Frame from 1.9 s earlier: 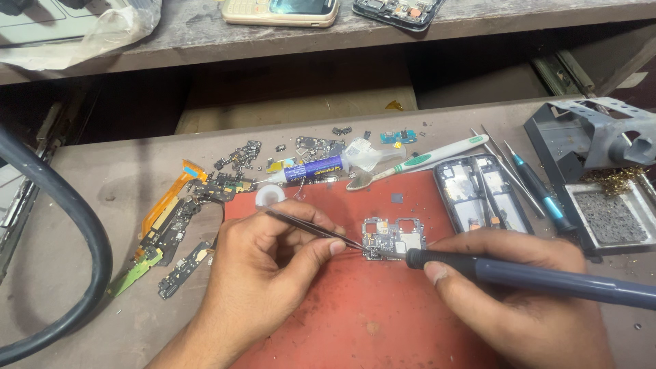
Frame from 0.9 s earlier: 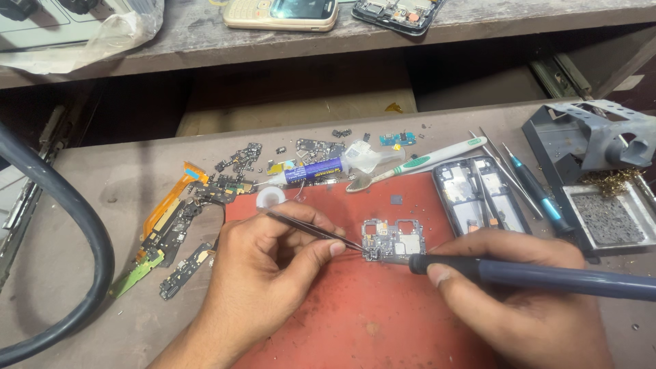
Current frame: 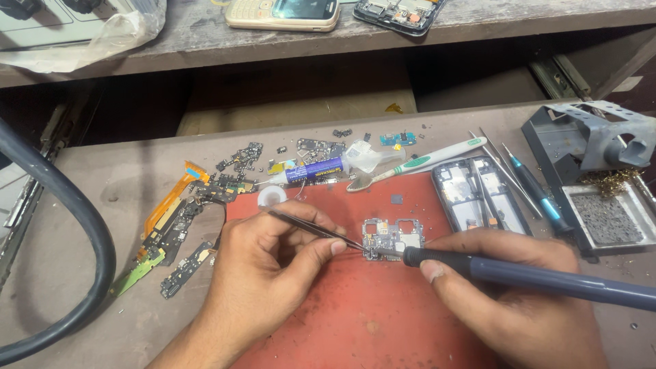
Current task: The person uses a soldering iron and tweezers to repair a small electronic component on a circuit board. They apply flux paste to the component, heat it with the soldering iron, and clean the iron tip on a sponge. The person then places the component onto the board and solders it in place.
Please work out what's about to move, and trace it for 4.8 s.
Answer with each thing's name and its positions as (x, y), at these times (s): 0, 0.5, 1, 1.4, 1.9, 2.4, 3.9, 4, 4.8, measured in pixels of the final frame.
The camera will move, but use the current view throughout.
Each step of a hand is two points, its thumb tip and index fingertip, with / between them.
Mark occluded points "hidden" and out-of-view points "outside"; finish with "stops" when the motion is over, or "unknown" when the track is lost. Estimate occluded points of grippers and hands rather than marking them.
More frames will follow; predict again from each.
black tweezers: (316, 229) (315, 229) (316, 230) (315, 229) (315, 229) (315, 229) (445, 130) (567, 95) outside
blue-handled soldering iron: (510, 275) (519, 273) (510, 272) (518, 272) (519, 269) (514, 270) outside outside outside
left hand: (333, 242)/(329, 231) (333, 242)/(329, 231) (333, 244)/(330, 234) (333, 244)/(330, 232) (334, 243)/(329, 232) (334, 243)/(329, 235) (486, 158)/(486, 143) (587, 122)/(580, 107) outside
right hand: (436, 272)/(437, 257) (442, 274)/(442, 260) (435, 272)/(438, 257) (441, 277)/(443, 260) (441, 270)/(442, 255) (438, 269)/(439, 256) outside outside outside

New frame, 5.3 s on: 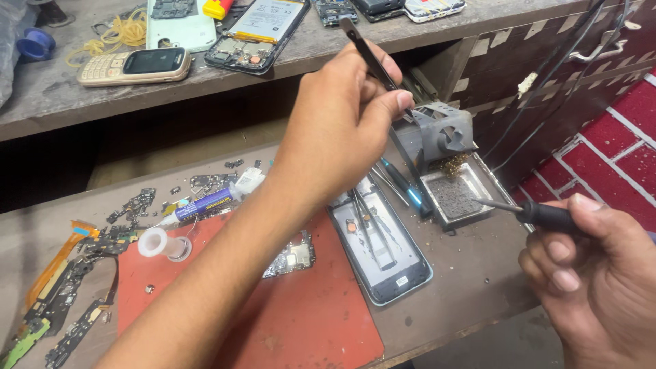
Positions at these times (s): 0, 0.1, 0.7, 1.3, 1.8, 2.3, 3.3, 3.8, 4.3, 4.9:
black tweezers: (387, 80) (385, 79) (428, 101) (428, 97) (432, 95) (434, 99) (441, 96) (358, 84) (203, 229) (198, 250)
blue-handled soldering iron: (605, 230) (598, 224) (502, 218) (555, 189) (529, 193) (531, 193) (542, 192) (586, 232) (449, 260) (372, 281)
left hand: (400, 95)/(390, 78) (401, 94)/(390, 77) (436, 119)/(422, 93) (434, 119)/(425, 91) (436, 121)/(431, 90) (433, 120)/(424, 90) (436, 121)/(426, 84) (376, 114)/(362, 94) (228, 245)/(222, 230) (221, 266)/(213, 258)
right hand: (591, 207)/(555, 222) (582, 197)/(553, 215) (449, 179)/(458, 163) (490, 172)/(482, 164) (465, 173)/(466, 163) (467, 164)/(470, 150) (478, 168)/(476, 166) (567, 213)/(520, 213) (384, 258)/(379, 235) (312, 286)/(308, 266)

